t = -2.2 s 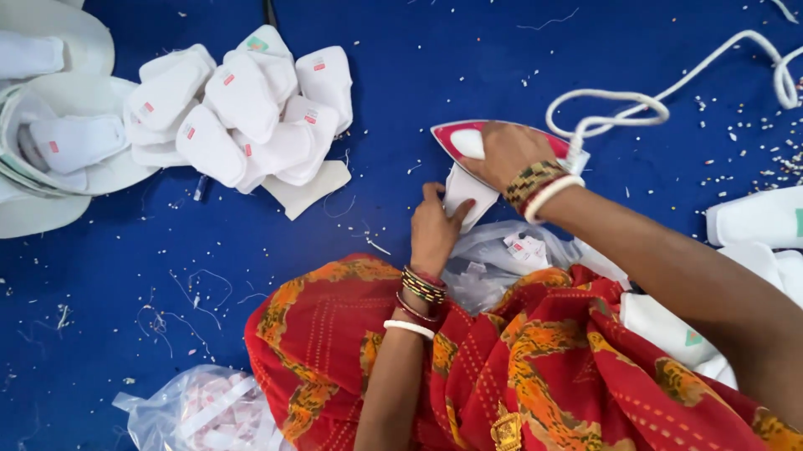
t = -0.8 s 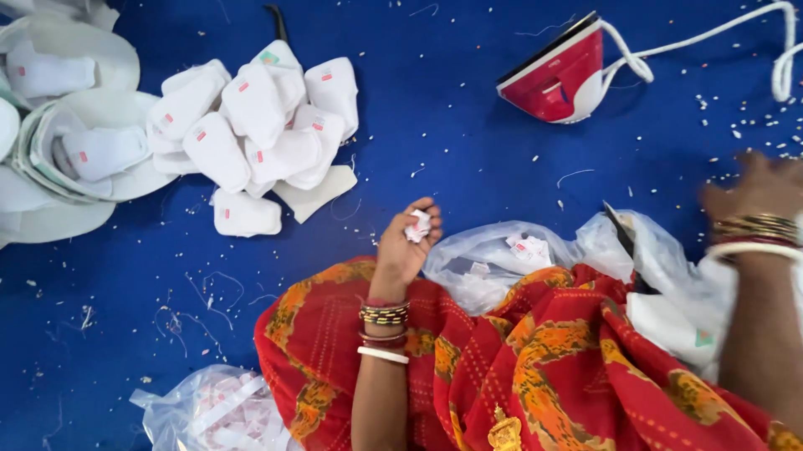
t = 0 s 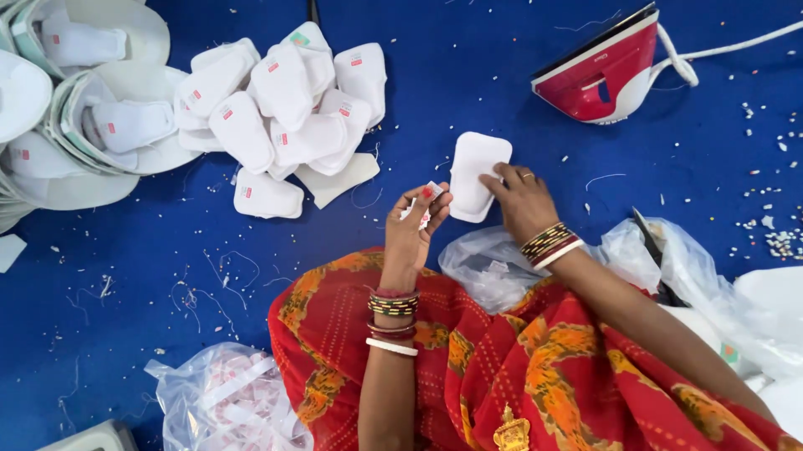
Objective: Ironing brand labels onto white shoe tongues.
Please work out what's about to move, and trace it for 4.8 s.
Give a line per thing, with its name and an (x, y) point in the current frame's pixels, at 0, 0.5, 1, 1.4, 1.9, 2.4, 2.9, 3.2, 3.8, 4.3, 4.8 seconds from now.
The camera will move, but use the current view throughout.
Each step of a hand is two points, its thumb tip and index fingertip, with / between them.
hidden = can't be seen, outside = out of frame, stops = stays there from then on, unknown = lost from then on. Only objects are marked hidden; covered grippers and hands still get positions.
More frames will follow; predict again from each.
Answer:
pink and white iron: (600, 73) (600, 73) (600, 73) (600, 73) (519, 120) (508, 116) (504, 129) (516, 163) (523, 41) (522, 54) (522, 54)
white shoe tongue: (478, 175) (477, 176) (470, 170) (471, 167) (474, 169) (470, 173) (470, 181) (464, 180) (289, 167) (289, 192) (289, 192)
bunch of small brand labels: (420, 207) (447, 202) hidden hidden hidden hidden hidden hidden hidden (385, 236) (427, 229)
left hand: (426, 193)/(431, 189) (465, 190)/(472, 187) (476, 187)/(475, 156) (473, 186)/(472, 155) (474, 189)/(473, 159) (473, 197)/(467, 174) (475, 200)/(439, 182) (472, 198)/(439, 186) (283, 222)/(281, 219) (385, 228)/(386, 209) (424, 213)/(438, 192)
right hand: (505, 189)/(493, 179) (488, 174)/(490, 170) (483, 151)/(489, 145) (565, 142)/(607, 128) (489, 122)/(536, 96) (463, 128)/(495, 112) (456, 147)/(485, 128) (475, 174)/(505, 156) (516, 75)/(540, 44) unknown

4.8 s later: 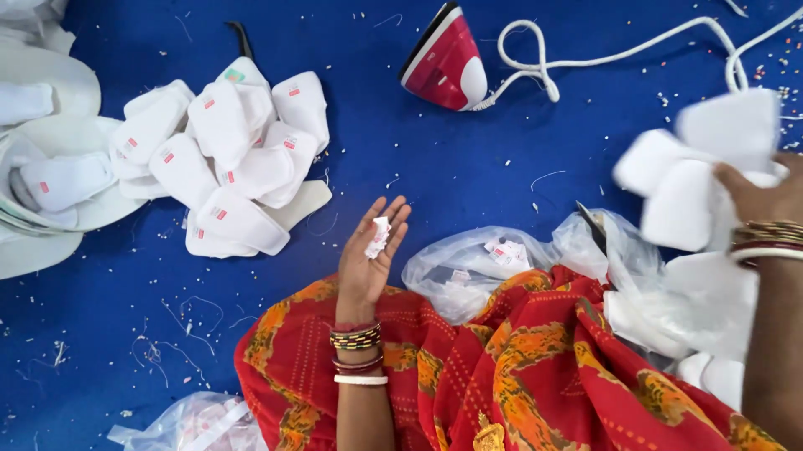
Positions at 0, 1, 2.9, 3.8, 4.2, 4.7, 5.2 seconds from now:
bunch of white shoe tongues: (703, 169) (496, 181) outside hidden hidden hidden hidden
white shoe tongue: hidden hidden hidden (426, 180) (426, 197) (423, 194) (411, 189)
bunch of small brand labels: (378, 237) (380, 248) (403, 241) (350, 239) (375, 227) (396, 229) hidden
left hand: (372, 222)/(384, 199) (378, 234)/(383, 236) (417, 230)/(421, 233) (356, 232)/(361, 221) (383, 219)/(388, 214) (410, 217)/(415, 216) (408, 203)/(386, 191)
right hand: (725, 177)/(776, 167) (515, 161)/(526, 133) outside (398, 205)/(407, 167) (438, 199)/(447, 158) (427, 204)/(427, 198) (436, 193)/(431, 179)

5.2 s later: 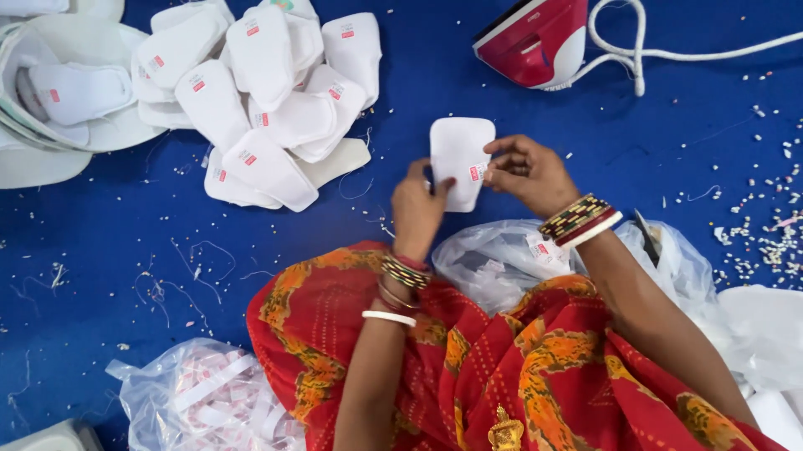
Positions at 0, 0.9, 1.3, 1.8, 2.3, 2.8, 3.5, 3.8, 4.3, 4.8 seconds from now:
pink and white iron: (536, 45) (536, 45) (536, 45) (533, 18) (519, 107) (511, 133) (491, 119) (545, 17) (570, 52) (570, 52)
white shoe tongue: (460, 163) (464, 160) (461, 159) (463, 161) (457, 159) (461, 170) (460, 167) (361, 129) (172, 142) (172, 142)
bunch of small brand labels: hidden hidden hidden hidden hidden hidden hidden hidden (402, 213) (428, 200)
left hand: (453, 177)/(431, 162) (462, 188)/(462, 148) (465, 187)/(461, 135) (463, 192)/(459, 139) (461, 188)/(456, 135) (456, 179)/(430, 167) (450, 180)/(431, 179) (354, 166)/(353, 166) (399, 200)/(405, 187) (436, 190)/(439, 186)
right hand: (490, 171)/(486, 155) (473, 127)/(480, 120) (472, 127)/(480, 122) (535, 45)/(557, 12) (469, 129)/(508, 104) (457, 149)/(498, 131) (453, 131)/(489, 109) (555, 15)/(561, 25) (606, 123)/(640, 93) unknown

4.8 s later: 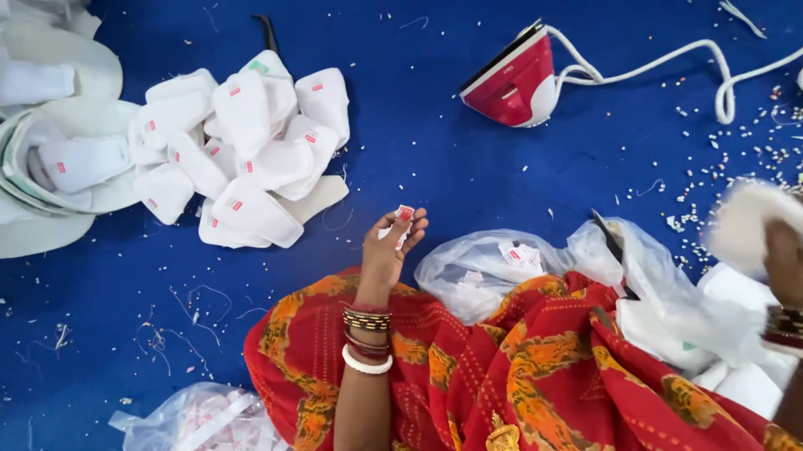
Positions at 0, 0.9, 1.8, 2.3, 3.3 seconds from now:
pink and white iron: (514, 81) (514, 81) (514, 81) (514, 81) (467, 120)
left hand: (404, 216)/(408, 212) (427, 223)/(428, 223) (437, 196)/(433, 178) (439, 197)/(432, 166) (438, 203)/(427, 191)

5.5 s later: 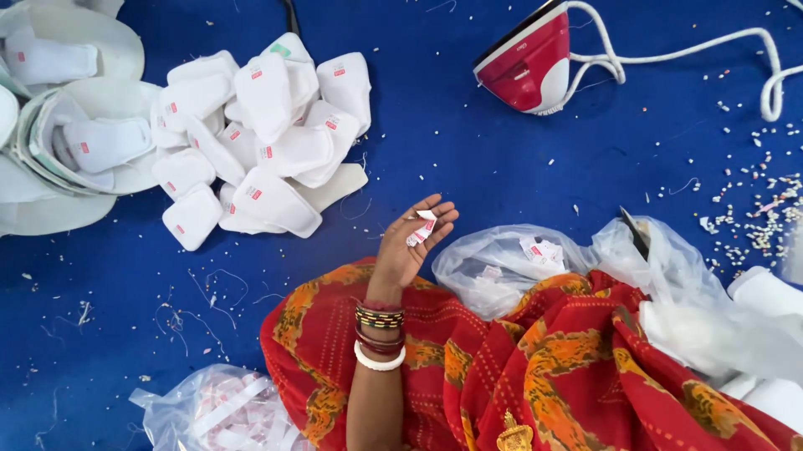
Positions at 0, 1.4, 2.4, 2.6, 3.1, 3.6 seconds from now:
pink and white iron: (527, 65) (527, 65) (527, 65) (513, 75) (499, 124) (484, 139)
left hand: (421, 218)/(438, 199) (447, 203)/(435, 180) (457, 204)/(449, 156) (456, 206)/(451, 157) (451, 202)/(450, 154) (450, 199)/(417, 182)

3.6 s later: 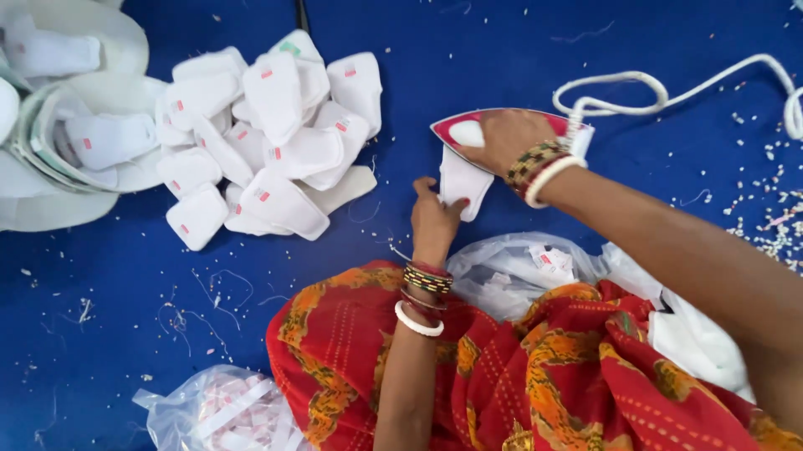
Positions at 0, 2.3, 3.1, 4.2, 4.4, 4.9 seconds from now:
pink and white iron: (506, 140) (564, 82) (564, 82) (564, 82) (564, 82) (557, 76)
white shoe tongue: (465, 182) (262, 226) stops
white shoe tongue: hidden (710, 193) (476, 180) (471, 185) stops
bunch of small brand labels: hidden (411, 225) (442, 230) hidden hidden hidden
left hand: (468, 200)/(436, 182) (413, 212)/(424, 191) (446, 212)/(456, 202) (475, 210)/(472, 174) (475, 210)/(475, 172) (474, 213)/(468, 174)
right hand: (460, 151)/(494, 139) (717, 232)/(733, 206) (458, 217)/(463, 205) (480, 171)/(486, 176) (478, 170)/(484, 175) (560, 105)/(591, 85)

